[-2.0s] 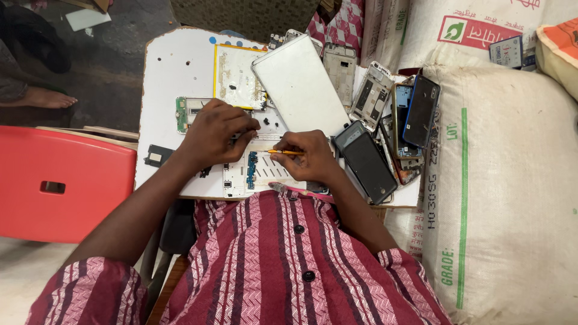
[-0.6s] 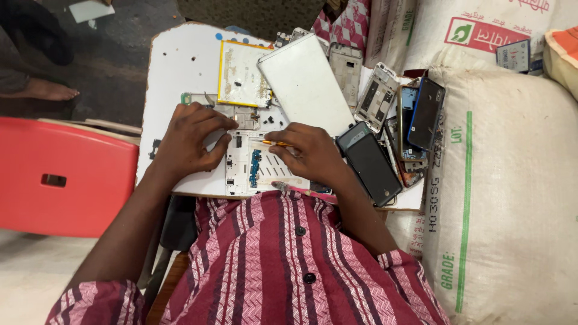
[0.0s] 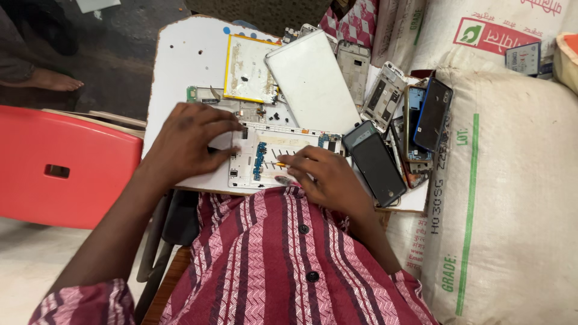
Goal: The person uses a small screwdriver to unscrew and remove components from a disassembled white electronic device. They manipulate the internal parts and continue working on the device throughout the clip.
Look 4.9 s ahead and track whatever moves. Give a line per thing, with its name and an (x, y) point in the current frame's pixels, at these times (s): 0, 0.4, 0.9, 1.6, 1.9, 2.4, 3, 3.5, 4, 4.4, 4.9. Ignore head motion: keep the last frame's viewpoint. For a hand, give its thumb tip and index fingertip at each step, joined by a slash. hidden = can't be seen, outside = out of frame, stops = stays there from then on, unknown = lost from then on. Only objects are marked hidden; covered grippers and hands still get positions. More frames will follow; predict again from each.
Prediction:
white tablet frame with blue circuit boards: (283, 153) (283, 160) (289, 157) (239, 116) (234, 53) (292, 7) (302, 10) (309, 42) (310, 101) (312, 100) (307, 104)
small orange screwdriver: (283, 164) (337, 167) (331, 186) (350, 177) (368, 109) hidden hidden (357, 102) (348, 142) (319, 145) (333, 136)
pink toothbrush: (294, 184) (294, 184) (316, 187) (348, 180) stops
silver-white tablet back cover: (312, 85) (312, 85) (312, 85) (312, 85) (312, 85) (319, 86) (308, 91) (290, 63) stops
left hand: (236, 153)/(236, 130) (234, 199)/(254, 133) (236, 196)/(253, 133) (162, 112)/(139, 93) (150, 72)/(116, 58) (209, 24)/(180, 16) (227, 22)/(199, 13) (244, 58)/(214, 49) (254, 105)/(243, 92) (281, 150)/(291, 113) (289, 153)/(292, 122)
right hand: (290, 173)/(279, 160) (331, 171)/(325, 154) (316, 203)/(321, 184) (342, 190)/(346, 175) (353, 119)/(363, 105) (324, 52)/(330, 45) (323, 67)/(338, 48) (344, 119)/(354, 93) (347, 151)/(344, 131) (322, 154)/(316, 140) (334, 141)/(333, 134)

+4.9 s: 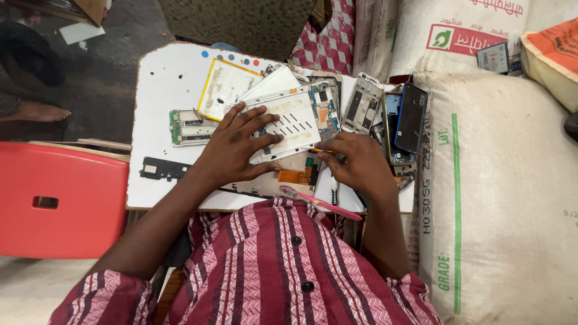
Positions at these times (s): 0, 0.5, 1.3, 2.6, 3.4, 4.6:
small orange screwdriver: (319, 151) (316, 151) (313, 153) (308, 159) (305, 161) (329, 158)
left hand: (278, 169)/(279, 139) (290, 158)/(293, 141) stops
right hand: (320, 155)/(319, 148) (320, 157)/(317, 151) (318, 160)/(314, 152) (313, 163)/(313, 159) (310, 165)/(309, 161) (320, 162)/(323, 154)

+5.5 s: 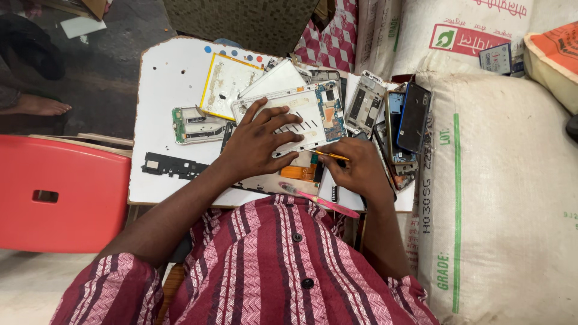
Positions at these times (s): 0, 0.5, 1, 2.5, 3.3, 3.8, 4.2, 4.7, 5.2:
small orange screwdriver: (331, 155) (329, 154) (329, 154) (319, 157) (337, 162) (337, 158) (329, 157) (332, 163) (314, 160)

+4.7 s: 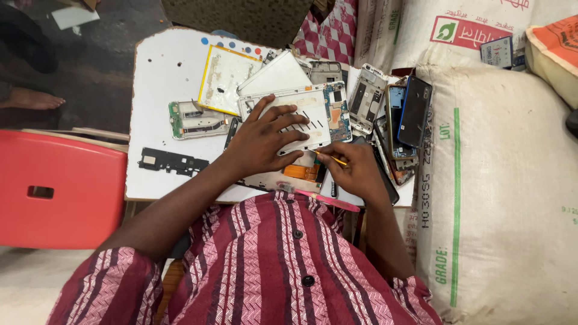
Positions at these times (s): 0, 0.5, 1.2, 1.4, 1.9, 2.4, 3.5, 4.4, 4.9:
white tablet frame with blue circuit boards: (296, 120) (295, 119) (294, 120) (294, 120) (293, 120) (292, 123) (290, 124) (391, 121) (368, 124)
small orange screwdriver: (332, 159) (314, 156) (316, 164) (311, 162) (312, 164) (315, 167) (358, 123) (422, 174) hidden
left hand: (301, 154)/(303, 138) (299, 152)/(301, 138) (299, 153)/(300, 139) (299, 153)/(299, 140) (291, 155)/(292, 148) (286, 152)/(288, 148) (250, 99)/(255, 93) (253, 130)/(254, 122) (258, 148)/(253, 134)
right hand: (321, 158)/(322, 155) (318, 159)/(316, 158) (311, 163)/(314, 159) (304, 163)/(306, 157) (305, 162)/(308, 156) (309, 164)/(311, 159) (334, 117)/(343, 100) (444, 150)/(453, 146) (423, 148)/(429, 146)

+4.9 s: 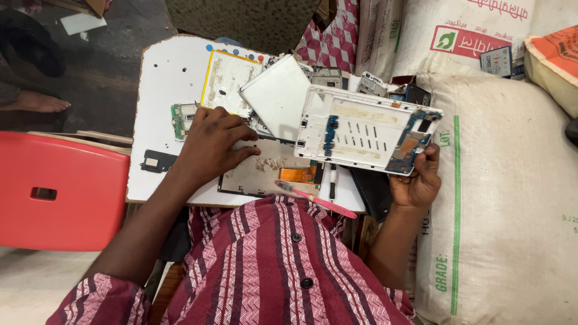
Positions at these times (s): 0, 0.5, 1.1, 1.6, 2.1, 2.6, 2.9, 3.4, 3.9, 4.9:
white tablet frame with blue circuit boards: (368, 130) (351, 132) (384, 119) (329, 157) (295, 155) (289, 150) (288, 149) (297, 142) (309, 132) (306, 133)
small orange screwdriver: hidden hidden hidden (396, 141) (369, 155) (357, 142) (353, 154) (339, 162) (308, 166) (292, 162)
left hand: (258, 153)/(253, 140) (262, 141)/(259, 134) (259, 130)/(261, 122) (270, 137)/(314, 136) (264, 129)/(262, 116) (271, 140)/(268, 127) (263, 205)/(293, 138) (270, 191)/(302, 126) (282, 173)/(297, 118) (283, 167)/(286, 136)
right hand: (422, 154)/(428, 153) (408, 152)/(413, 150) (437, 154)/(445, 149) (387, 153)/(394, 151) (347, 157)/(352, 151) (349, 145)/(354, 121) (351, 162)/(352, 144) (342, 166)/(337, 154) (312, 173)/(309, 165) (304, 166)/(299, 161)

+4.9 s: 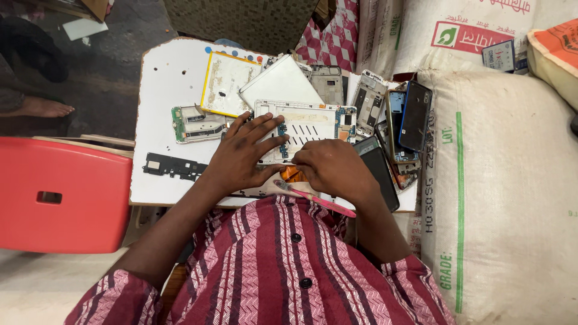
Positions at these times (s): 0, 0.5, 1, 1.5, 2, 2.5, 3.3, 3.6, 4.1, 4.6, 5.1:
small orange screwdriver: (291, 163) (292, 164) (289, 165) (315, 170) (316, 168) (316, 170) (314, 168) (314, 170) (318, 166) (307, 167) (308, 172)
right hand: (302, 167)/(297, 163) (303, 166)/(298, 162) (299, 167)/(293, 161) (301, 170)/(300, 165) (304, 169)/(302, 165) (304, 171)/(303, 167) (301, 170)/(304, 167) (302, 171)/(304, 167) (305, 167)/(310, 163) (302, 171)/(308, 166) (297, 171)/(301, 172)

